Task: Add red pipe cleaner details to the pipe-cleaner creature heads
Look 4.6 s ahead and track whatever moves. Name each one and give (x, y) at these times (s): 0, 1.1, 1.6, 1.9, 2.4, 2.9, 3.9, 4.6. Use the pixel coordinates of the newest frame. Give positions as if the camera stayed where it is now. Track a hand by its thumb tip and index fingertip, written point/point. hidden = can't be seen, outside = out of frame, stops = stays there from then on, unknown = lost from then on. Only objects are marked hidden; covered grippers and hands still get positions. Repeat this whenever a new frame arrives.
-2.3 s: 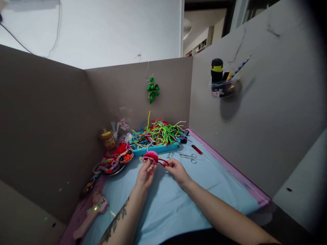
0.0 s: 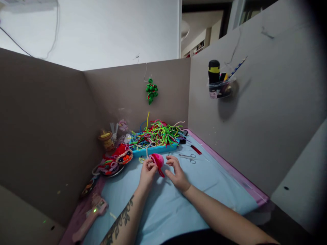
pink pipe-cleaner creature head: (157, 160) (165, 170) (160, 166) (160, 165) (161, 166) (161, 166) (165, 177) (166, 176)
red pipe cleaner: (160, 170) (171, 163) (163, 153) (165, 158) (169, 161) (171, 176) (162, 163) (165, 161)
left hand: (159, 165)/(153, 162) (166, 173)/(167, 170) (161, 166)/(159, 163) (164, 169)/(161, 165) (164, 170)/(162, 166) (163, 171)/(161, 164) (162, 172)/(160, 159) (159, 168)/(159, 169)
right hand: (166, 172)/(166, 164) (174, 157)/(174, 160) (168, 161)/(167, 165) (163, 166)/(167, 171) (164, 166)/(169, 171) (161, 170)/(166, 175) (168, 171)/(167, 172) (168, 169)/(169, 171)

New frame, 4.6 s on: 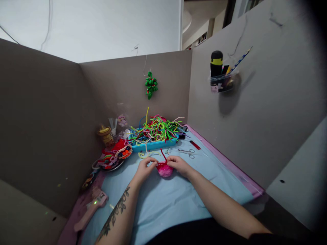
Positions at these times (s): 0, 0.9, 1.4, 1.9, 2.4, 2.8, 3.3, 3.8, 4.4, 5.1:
pink pipe-cleaner creature head: (165, 170) (166, 173) (164, 172) (164, 169) (164, 171) (161, 164) (160, 156) (165, 157) stops
red pipe cleaner: (164, 156) (161, 162) (160, 159) (173, 155) (175, 156) (170, 163) (150, 179) (158, 186) stops
left hand: (157, 163)/(158, 164) (161, 167)/(159, 171) (162, 167)/(161, 165) (162, 165)/(160, 163) (165, 167)/(162, 163) (161, 163)/(158, 156) (156, 159)/(151, 154) (160, 162)/(162, 163) (159, 161)/(158, 164) (159, 160)/(158, 163)
right hand: (166, 164)/(168, 166) (165, 164)/(167, 166) (165, 165)/(164, 164) (176, 151)/(177, 152) (180, 150)/(180, 151) (168, 167)/(170, 170) (166, 157)/(166, 151) (166, 159)/(164, 148) (162, 165)/(162, 152) (162, 163)/(162, 151)

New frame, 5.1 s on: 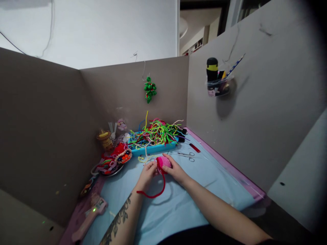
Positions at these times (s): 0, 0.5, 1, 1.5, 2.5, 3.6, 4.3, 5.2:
pink pipe-cleaner creature head: (164, 163) (163, 164) (163, 163) (163, 164) (154, 158) (158, 158) (151, 157) (153, 158)
red pipe cleaner: (159, 193) (168, 193) (167, 192) (167, 193) (166, 181) (167, 183) (160, 176) (164, 162)
left hand: (159, 164)/(158, 168) (158, 167)/(157, 170) (158, 165)/(159, 169) (159, 164)/(158, 170) (156, 162)/(156, 164) (154, 162)/(154, 157) (148, 158)/(147, 158) (148, 159)/(150, 158)
right hand: (163, 167)/(162, 154) (162, 169)/(161, 157) (162, 167)/(162, 156) (161, 169)/(161, 157) (160, 169)/(160, 173) (162, 170)/(162, 176) (162, 171)/(162, 171) (165, 164)/(166, 166)

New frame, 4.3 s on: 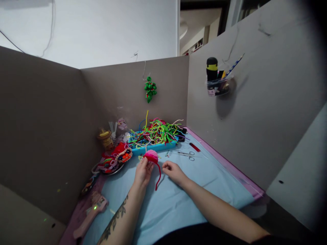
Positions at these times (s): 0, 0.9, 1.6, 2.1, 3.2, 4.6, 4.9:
pink pipe-cleaner creature head: (151, 156) (153, 156) (153, 156) (158, 158) (161, 160) (161, 160) (167, 170)
red pipe cleaner: (160, 174) (164, 161) (163, 162) (163, 162) (161, 164) (159, 163) (165, 167)
left hand: (148, 157)/(148, 157) (149, 158)/(151, 157) (149, 158)/(150, 157) (153, 159)/(155, 158) (160, 162)/(160, 165) (163, 165)/(158, 156) (168, 176)/(168, 163)
right hand: (162, 170)/(162, 170) (165, 163)/(166, 164) (163, 167)/(165, 169) (162, 166)/(164, 168) (165, 169)/(162, 170) (163, 170)/(162, 174) (169, 162)/(166, 160)

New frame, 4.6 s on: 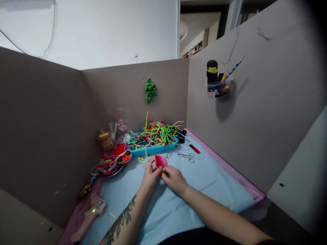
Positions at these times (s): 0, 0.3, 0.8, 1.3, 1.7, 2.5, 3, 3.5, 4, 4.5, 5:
pink pipe-cleaner creature head: (161, 162) (167, 172) (165, 177) (165, 178) (166, 178) (168, 174) (166, 178) (164, 179) (165, 181) (164, 181) (164, 175)
red pipe cleaner: (159, 165) (165, 169) (162, 171) (162, 172) (162, 170) (167, 166) (166, 166) (166, 165) (166, 172) (169, 168) (168, 157)
left hand: (163, 167)/(158, 158) (168, 178)/(168, 165) (161, 174)/(161, 169) (162, 171)/(161, 174) (161, 170)/(162, 170) (163, 178)/(163, 169) (163, 177)/(161, 169) (163, 169)/(161, 170) (164, 170)/(162, 171) (164, 170)/(161, 171) (161, 168)/(159, 165)
right hand: (163, 172)/(162, 176) (169, 164)/(166, 162) (164, 168)/(165, 174) (164, 170)/(165, 173) (165, 169)/(166, 172) (169, 164)/(170, 166) (165, 170)/(165, 170) (163, 170)/(164, 170) (164, 169)/(165, 169) (173, 162)/(175, 163) (167, 164)/(167, 163)

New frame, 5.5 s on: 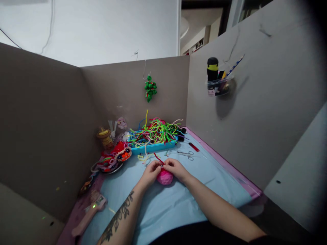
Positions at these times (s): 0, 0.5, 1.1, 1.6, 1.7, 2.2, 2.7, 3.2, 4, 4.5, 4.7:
red pipe cleaner: (159, 160) (160, 162) (162, 162) (161, 165) (160, 165) (157, 168) (171, 164) (159, 166) (150, 173) (156, 163) (157, 166)
left hand: (162, 167)/(162, 166) (165, 168)/(163, 170) (164, 169)/(160, 170) (164, 171)/(161, 170) (165, 171)/(162, 171) (163, 175)/(162, 174) (165, 173)/(161, 173) (162, 171)/(160, 169) (160, 168)/(158, 171) (163, 171)/(162, 175) (164, 173)/(162, 175)
right hand: (162, 166)/(167, 168) (162, 169)/(165, 165) (166, 167)/(165, 166) (167, 173)/(166, 166) (166, 172)/(167, 166) (162, 172)/(164, 169) (172, 161)/(172, 164) (165, 166)/(163, 164) (166, 172)/(166, 166) stops

